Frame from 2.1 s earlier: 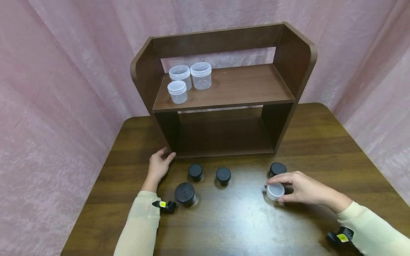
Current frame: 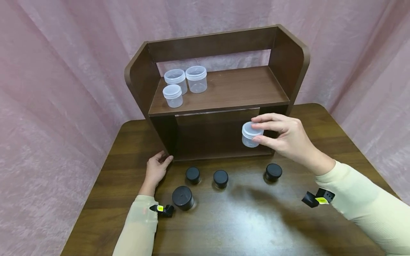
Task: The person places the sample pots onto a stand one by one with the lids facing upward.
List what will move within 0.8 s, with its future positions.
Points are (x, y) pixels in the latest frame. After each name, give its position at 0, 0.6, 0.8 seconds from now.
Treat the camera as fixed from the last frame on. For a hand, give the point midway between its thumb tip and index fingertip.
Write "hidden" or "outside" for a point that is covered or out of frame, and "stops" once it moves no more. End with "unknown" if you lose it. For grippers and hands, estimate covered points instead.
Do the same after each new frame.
small clear plastic pot: (252, 134) (227, 104) (219, 98)
right hand: (251, 134) (226, 102) (217, 96)

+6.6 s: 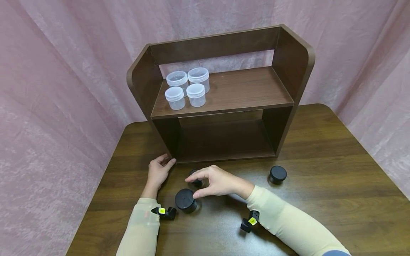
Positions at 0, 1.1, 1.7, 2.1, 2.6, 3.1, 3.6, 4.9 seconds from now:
large black pot: (186, 201) (186, 201) (188, 201) (186, 201) (187, 202) (188, 198) (199, 185) (233, 129)
right hand: (187, 188) (184, 201) (187, 200) (186, 200) (184, 198) (186, 191) (197, 178) (237, 123)

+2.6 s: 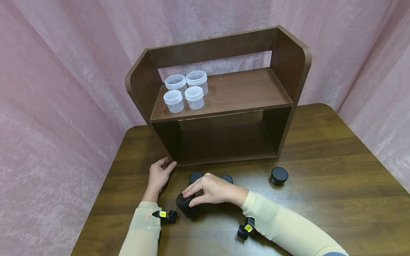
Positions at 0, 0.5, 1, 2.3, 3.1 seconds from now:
large black pot: (187, 205) (188, 200) (198, 187) (231, 130) (228, 93)
right hand: (184, 200) (186, 193) (196, 180) (235, 124) (231, 87)

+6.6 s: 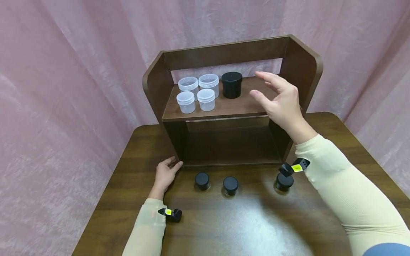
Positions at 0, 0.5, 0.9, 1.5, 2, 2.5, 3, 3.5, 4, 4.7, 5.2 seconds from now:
small black pot: (284, 182) (284, 182) (284, 182) (284, 182) (284, 182) (285, 181) (285, 181) (284, 179) (281, 174) (271, 163) (263, 147)
right hand: (251, 84) (285, 145) (298, 162) (289, 171) (285, 175) (284, 178) (283, 180) (282, 177) (281, 171) (272, 159) (264, 143)

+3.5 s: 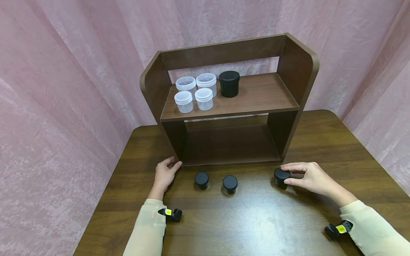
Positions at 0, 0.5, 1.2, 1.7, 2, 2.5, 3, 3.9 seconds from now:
small black pot: (282, 176) (279, 172) (269, 161) (261, 145) (256, 134) (247, 114) (238, 102) (230, 99)
right hand: (281, 175) (279, 169) (270, 157) (262, 141) (257, 131) (248, 109) (238, 98) (230, 95)

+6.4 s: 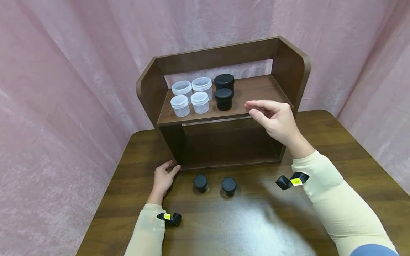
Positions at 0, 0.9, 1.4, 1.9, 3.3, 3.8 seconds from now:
small black pot: (229, 186) (229, 186) (229, 187) (229, 188) (235, 177) (234, 176)
right hand: (246, 109) (231, 174) (227, 187) (226, 187) (232, 176) (231, 172)

